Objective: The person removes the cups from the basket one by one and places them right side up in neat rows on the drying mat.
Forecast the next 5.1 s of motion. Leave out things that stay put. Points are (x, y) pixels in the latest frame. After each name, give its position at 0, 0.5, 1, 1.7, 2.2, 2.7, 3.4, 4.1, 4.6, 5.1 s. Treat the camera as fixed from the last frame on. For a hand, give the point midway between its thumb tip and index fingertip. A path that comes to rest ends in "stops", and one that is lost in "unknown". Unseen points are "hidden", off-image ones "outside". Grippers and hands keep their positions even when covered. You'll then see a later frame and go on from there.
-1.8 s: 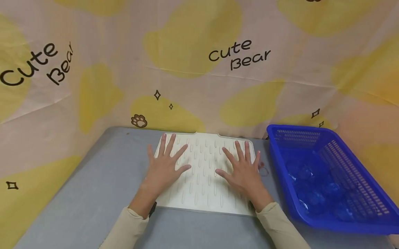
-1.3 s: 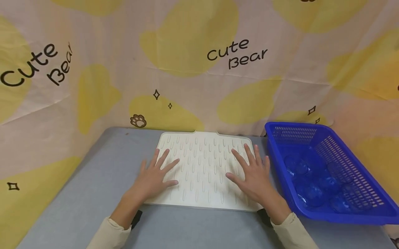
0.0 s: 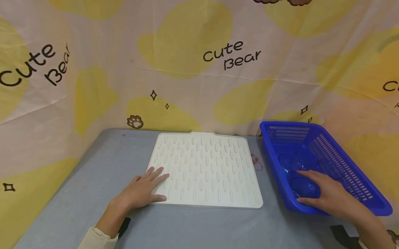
clear blue glass cup: (303, 187) (303, 186) (309, 182) (305, 166) (264, 153) (229, 150) (199, 148) (180, 147) (175, 144) (176, 144)
right hand: (295, 187) (296, 189) (300, 180) (295, 164) (256, 149) (222, 147) (194, 143) (174, 142) (170, 139) (171, 140)

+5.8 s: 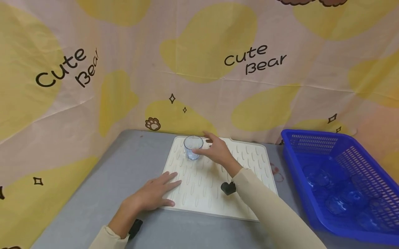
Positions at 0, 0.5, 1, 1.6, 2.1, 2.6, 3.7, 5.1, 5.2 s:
clear blue glass cup: (314, 176) (314, 176) (314, 176) (314, 176) (314, 176) (316, 177) (321, 169) (301, 152) (296, 151)
right hand: (196, 141) (214, 145) (249, 145) (297, 155) (306, 166) (305, 176) (310, 168) (291, 148) (286, 148)

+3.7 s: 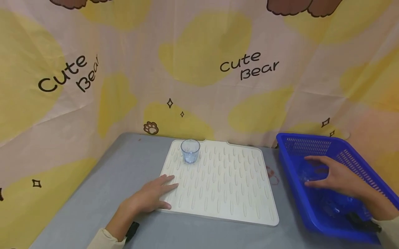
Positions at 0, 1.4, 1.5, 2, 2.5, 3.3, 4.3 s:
clear blue glass cup: (314, 171) (294, 154) (289, 154) (261, 154) (240, 153) (220, 156) (212, 155)
right hand: (304, 171) (284, 151) (280, 150) (252, 151) (232, 151) (213, 153) (205, 152)

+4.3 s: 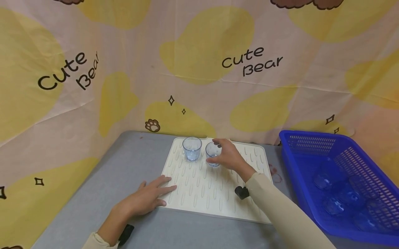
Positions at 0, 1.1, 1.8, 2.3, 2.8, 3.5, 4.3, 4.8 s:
right hand: (207, 150) (211, 146) (242, 141) (281, 137) (307, 147) (319, 164) (328, 169) (325, 167)

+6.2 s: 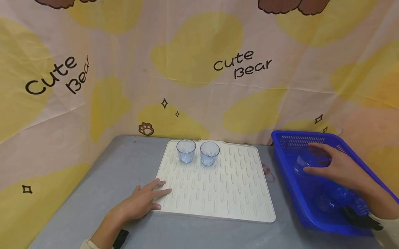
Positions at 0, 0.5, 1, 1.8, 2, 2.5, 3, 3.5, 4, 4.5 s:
clear blue glass cup: (313, 159) (290, 151) (265, 150) (254, 152) (250, 153) (241, 155) (236, 154) stops
right hand: (304, 158) (283, 149) (258, 146) (248, 149) (244, 150) (236, 151) (232, 151) (229, 151) (229, 151) (233, 143)

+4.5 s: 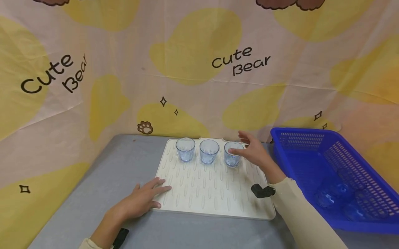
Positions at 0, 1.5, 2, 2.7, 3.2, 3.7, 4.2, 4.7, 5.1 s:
clear blue glass cup: (328, 196) (328, 196) (332, 191) (322, 187) (318, 183) (318, 178) (312, 172) (314, 176) (314, 178)
blue plastic basket: (333, 177) (333, 177) (333, 177) (333, 177) (333, 177) (332, 174) (330, 169) stops
right hand: (232, 141) (311, 176) (320, 180) (312, 180) (310, 177) (309, 173) (304, 168) (307, 174) (308, 176)

